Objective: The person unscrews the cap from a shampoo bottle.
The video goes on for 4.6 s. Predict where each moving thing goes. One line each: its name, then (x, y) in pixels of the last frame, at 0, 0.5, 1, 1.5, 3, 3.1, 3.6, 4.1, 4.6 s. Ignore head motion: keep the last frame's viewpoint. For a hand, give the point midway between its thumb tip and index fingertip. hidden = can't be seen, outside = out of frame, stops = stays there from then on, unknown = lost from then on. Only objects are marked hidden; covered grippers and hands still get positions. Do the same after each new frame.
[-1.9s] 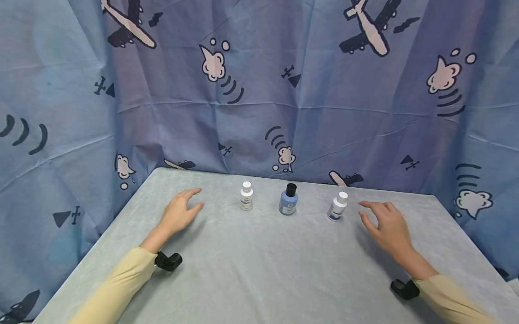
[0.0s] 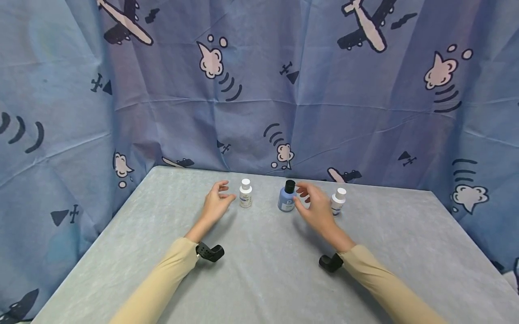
left hand: (241, 187) (247, 188) (251, 191) (253, 191) (257, 195) stops
right hand: (304, 191) (292, 188) (282, 186) (272, 185) (262, 184) stops

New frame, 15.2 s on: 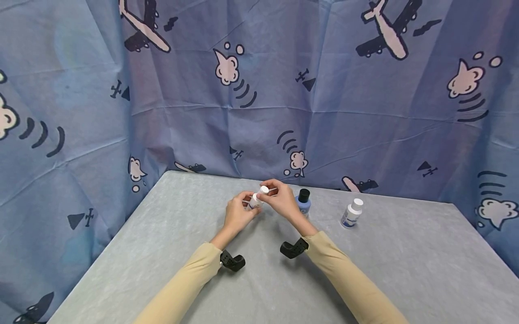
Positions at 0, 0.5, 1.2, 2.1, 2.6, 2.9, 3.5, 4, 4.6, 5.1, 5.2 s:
white screw cap: (264, 190) (263, 190) (265, 193) (264, 199) (263, 204) (264, 206) stops
left hand: (267, 201) (266, 200) (263, 197) (261, 197) (260, 196) (259, 196) (255, 204) (256, 208) (268, 211) (281, 213) (284, 213)
right hand: (268, 190) (268, 190) (271, 192) (271, 200) (271, 205) (272, 208) (272, 206) (271, 203) (281, 208) (296, 210) (299, 210)

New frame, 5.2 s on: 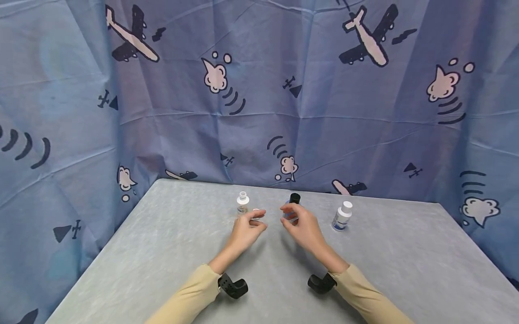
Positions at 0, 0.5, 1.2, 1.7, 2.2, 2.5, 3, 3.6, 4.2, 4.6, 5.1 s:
left hand: (275, 217) (285, 213) (295, 207) (299, 207) (302, 209) (302, 210) (300, 211) (296, 205) (297, 207) stops
right hand: (289, 214) (308, 212) (313, 206) (314, 204) (316, 203) (316, 203) (312, 202) (309, 199) (301, 194) stops

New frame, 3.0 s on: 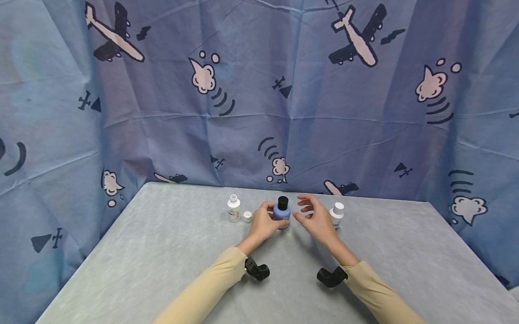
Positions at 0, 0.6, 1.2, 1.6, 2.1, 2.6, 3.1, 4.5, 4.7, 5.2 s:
right hand: (304, 204) (300, 201) (293, 196) (292, 197) (291, 198) (292, 200) (292, 201) (294, 199) stops

